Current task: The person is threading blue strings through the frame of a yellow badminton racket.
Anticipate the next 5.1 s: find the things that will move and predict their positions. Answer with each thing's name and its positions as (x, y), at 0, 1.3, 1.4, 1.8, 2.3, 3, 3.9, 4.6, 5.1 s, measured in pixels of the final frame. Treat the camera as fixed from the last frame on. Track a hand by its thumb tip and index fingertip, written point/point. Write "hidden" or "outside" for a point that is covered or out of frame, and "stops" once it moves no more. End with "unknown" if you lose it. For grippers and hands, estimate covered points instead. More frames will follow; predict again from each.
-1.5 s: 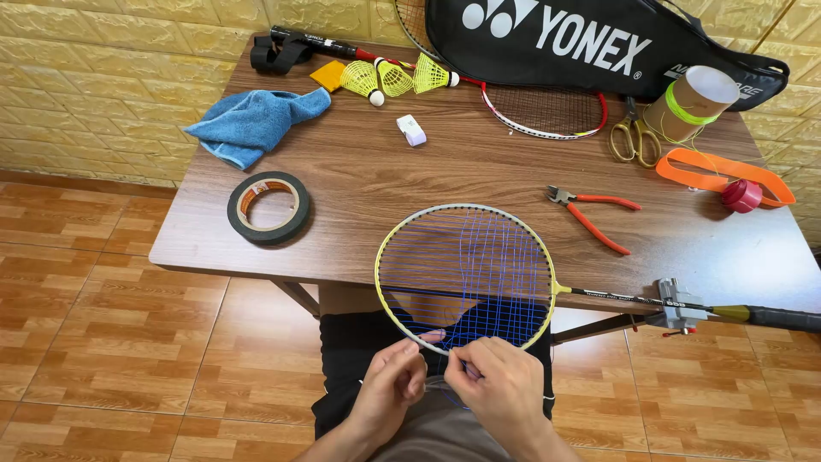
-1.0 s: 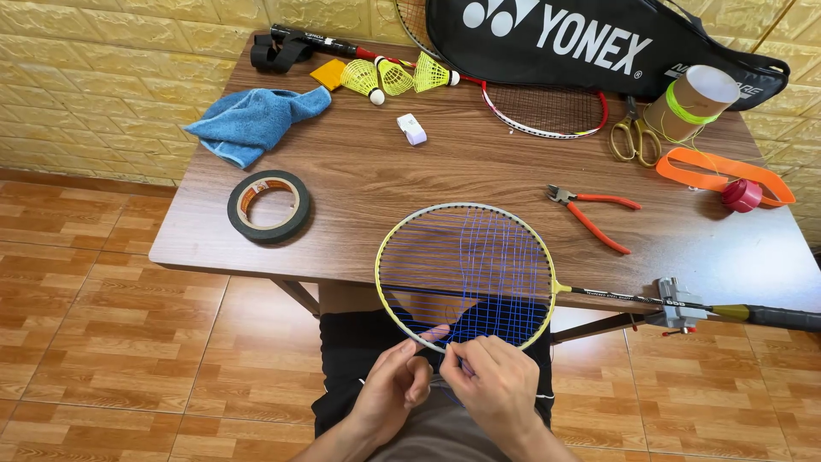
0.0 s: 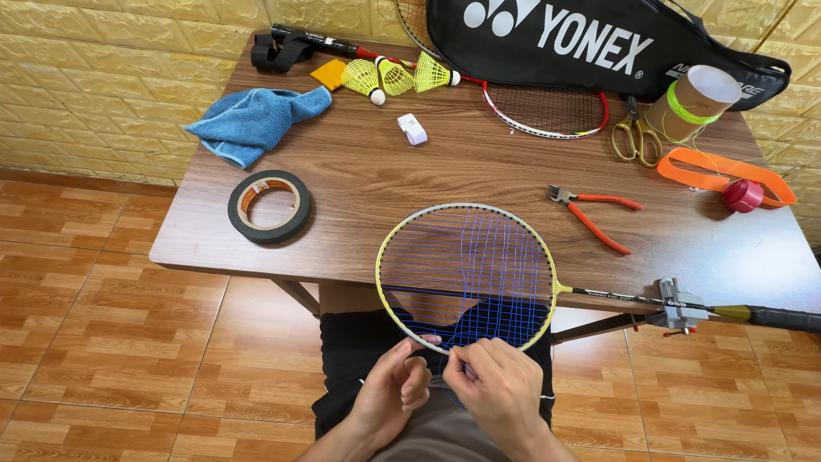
blue racket string: (446, 359) (453, 336) (452, 338) (449, 348) (442, 346) (449, 359) stops
left hand: (405, 343)/(434, 342) (401, 348)/(409, 344) (394, 355)/(377, 352) (447, 353)/(441, 344) (436, 341)/(431, 337) (394, 329)/(420, 326) (406, 331)/(439, 332) (403, 330)/(442, 330) (406, 334)/(443, 341)
right hand: (452, 352)/(462, 362) (474, 316)/(475, 313) (491, 318)/(489, 316) (457, 350)/(456, 344) (442, 355)/(448, 352) (465, 349)/(473, 348) (466, 349)/(477, 350) (465, 346)/(476, 346) (474, 350)/(485, 353)

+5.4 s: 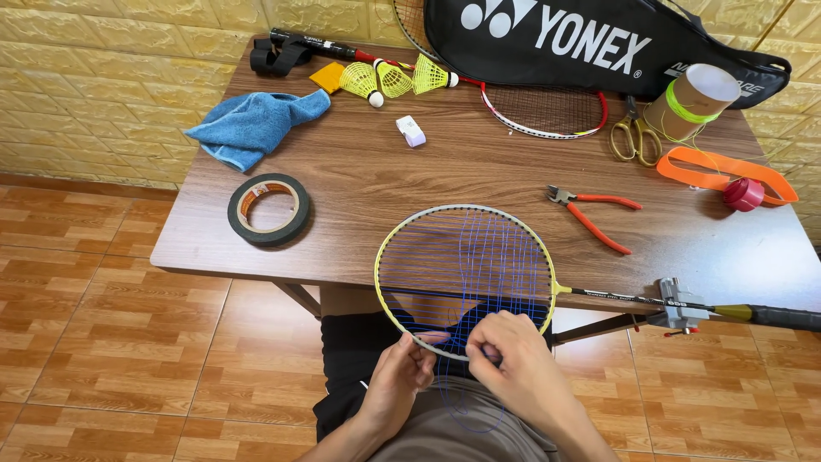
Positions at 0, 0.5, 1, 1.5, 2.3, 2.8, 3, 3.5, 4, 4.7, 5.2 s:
blue racket string: (448, 357) (447, 356) (448, 357) (448, 356) (448, 356) (444, 359) (453, 335) (474, 318) (484, 301) (494, 311) (458, 323)
left hand: (406, 331)/(445, 337) (405, 331)/(442, 335) (406, 332)/(443, 334) (406, 332)/(443, 330) (407, 336)/(440, 323) (405, 338)/(435, 329) (399, 347)/(412, 336) (465, 325)/(466, 313) (476, 320)/(481, 288) (488, 326)/(504, 295) (426, 327)/(434, 312)
right hand: (472, 354)/(480, 355) (466, 353)/(476, 355) (465, 352)/(476, 355) (465, 352)/(475, 353) (458, 348)/(469, 349) (438, 327)/(440, 321) (493, 285)/(490, 284) (617, 324)/(608, 322) (589, 299)/(573, 293) (551, 329)/(559, 322) (498, 322)/(508, 300)

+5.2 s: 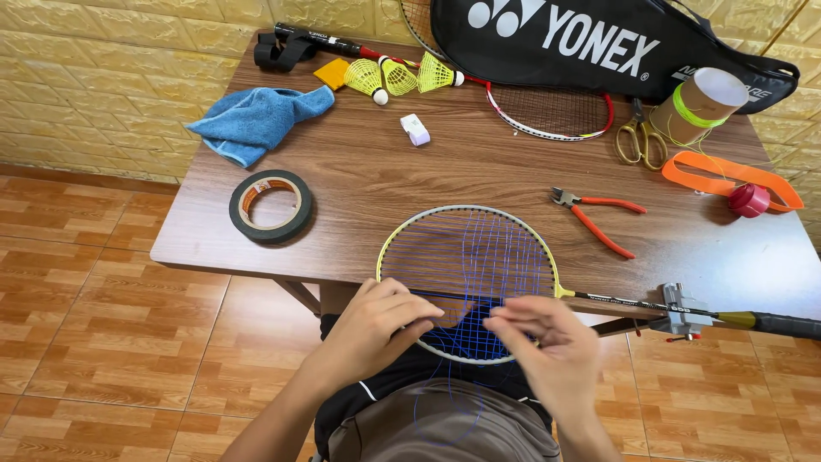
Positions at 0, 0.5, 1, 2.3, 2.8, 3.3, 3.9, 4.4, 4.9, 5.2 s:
blue racket string: (459, 326) (450, 333) (456, 337) (451, 340) (453, 337) (461, 319) (462, 321) (483, 322) (467, 312) (464, 317)
left hand: (427, 330)/(436, 315) (423, 323)/(431, 313) (446, 322)/(444, 316) (431, 316)/(432, 309) (439, 318)/(435, 319) (447, 277)/(452, 265) (464, 293)/(470, 280) (474, 360)/(506, 326) (450, 298)/(448, 291) (450, 304)/(455, 292)
right hand: (500, 325)/(510, 303) (463, 331)/(472, 322) (471, 339)/(487, 322) (456, 339)/(468, 328) (457, 340)/(471, 329) (474, 294)/(467, 286) (496, 321)/(485, 316) (570, 292)/(560, 289) (573, 300)/(569, 295) (496, 309)/(496, 298)

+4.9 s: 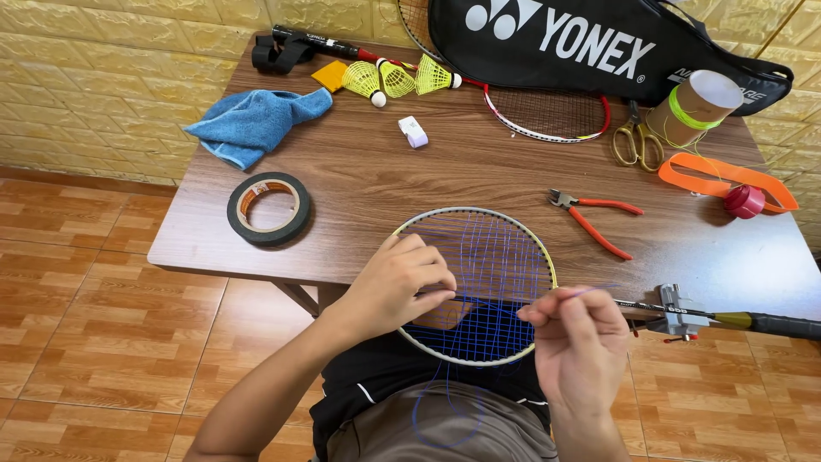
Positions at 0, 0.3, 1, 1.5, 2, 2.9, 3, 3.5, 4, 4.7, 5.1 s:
blue racket string: (467, 314) (464, 319) (445, 328) (447, 328) (462, 319) (452, 335) (451, 335) (453, 335) (461, 321) (453, 329) (453, 330)
left hand: (450, 300)/(447, 293) (450, 306)/(454, 294) (423, 300)/(424, 296) (427, 304)/(432, 307) (450, 272)/(453, 259) (428, 287)/(428, 283) (427, 288)/(427, 285) (430, 296)/(432, 295) (453, 268)/(452, 260) (429, 280)/(433, 278) (430, 290)/(431, 286)
right hand: (572, 302)/(568, 297) (496, 311)/(495, 300) (449, 327)/(453, 322) (452, 327)/(456, 320) (476, 291)/(474, 270) (460, 315)/(462, 312) (460, 315)/(463, 314) (460, 312)/(464, 311) (468, 280)/(477, 253) (458, 297)/(461, 292) (455, 299)/(456, 295)

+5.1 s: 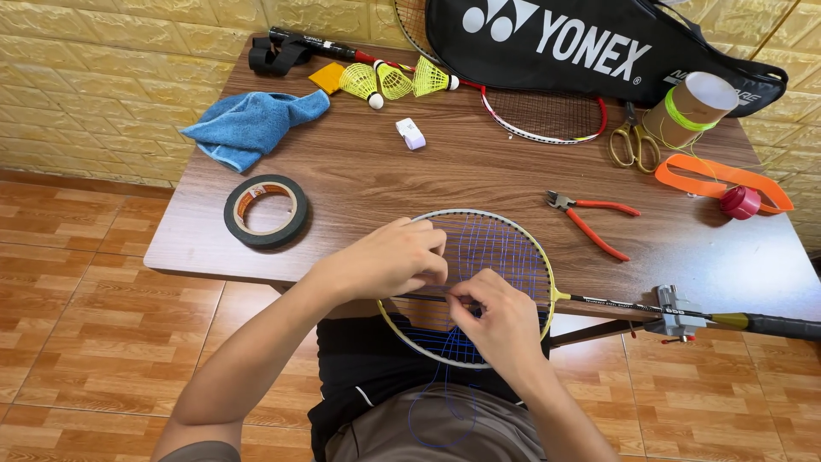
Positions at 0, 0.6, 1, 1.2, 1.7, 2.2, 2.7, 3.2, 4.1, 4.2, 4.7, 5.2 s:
left hand: (428, 291)/(429, 287) (448, 250)/(446, 243) (459, 244)/(458, 236) (455, 247)/(456, 236) (423, 274)/(427, 271) (429, 284)/(434, 285) (452, 251)/(458, 243) (428, 264)/(429, 260) (434, 272)/(433, 269) (438, 262)/(436, 256) (449, 245)/(446, 241) (427, 259)/(429, 258)
right hand: (454, 300)/(455, 297) (477, 265)/(478, 244) (476, 257)/(467, 252) (478, 255)/(471, 248) (454, 299)/(455, 294) (450, 297)/(453, 294) (469, 257)/(467, 248) (457, 281)/(457, 276) (452, 278)/(452, 272) (452, 272)/(456, 264) (462, 258)/(460, 262) (457, 278)/(460, 280)

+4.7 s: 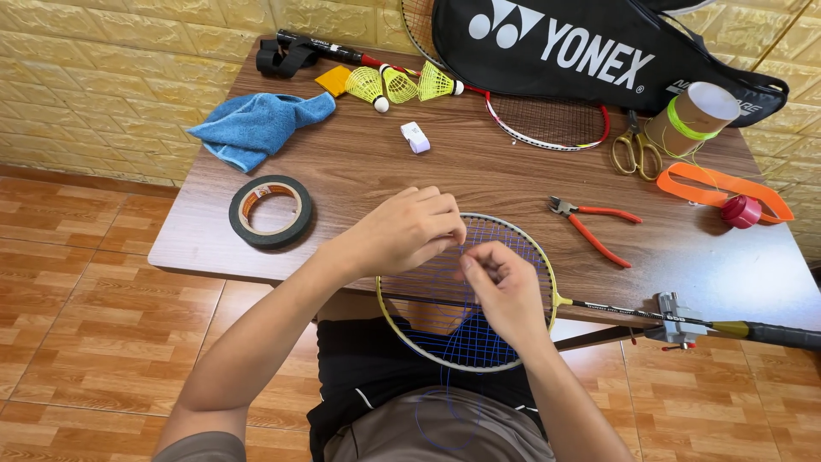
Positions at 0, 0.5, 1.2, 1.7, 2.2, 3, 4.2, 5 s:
left hand: (453, 247)/(450, 243) (431, 261)/(433, 260) (440, 269)/(439, 265) (456, 238)/(455, 230) (430, 253)/(432, 253) (437, 253)/(442, 253) (436, 262)/(436, 253) (431, 255)/(445, 254)
right hand: (465, 261)/(463, 265) (459, 281)/(462, 283) (453, 272)/(461, 272) (469, 243)/(464, 238) (459, 268)/(462, 264) (460, 266)/(464, 265) (471, 249)/(469, 249) (458, 264)/(464, 266)

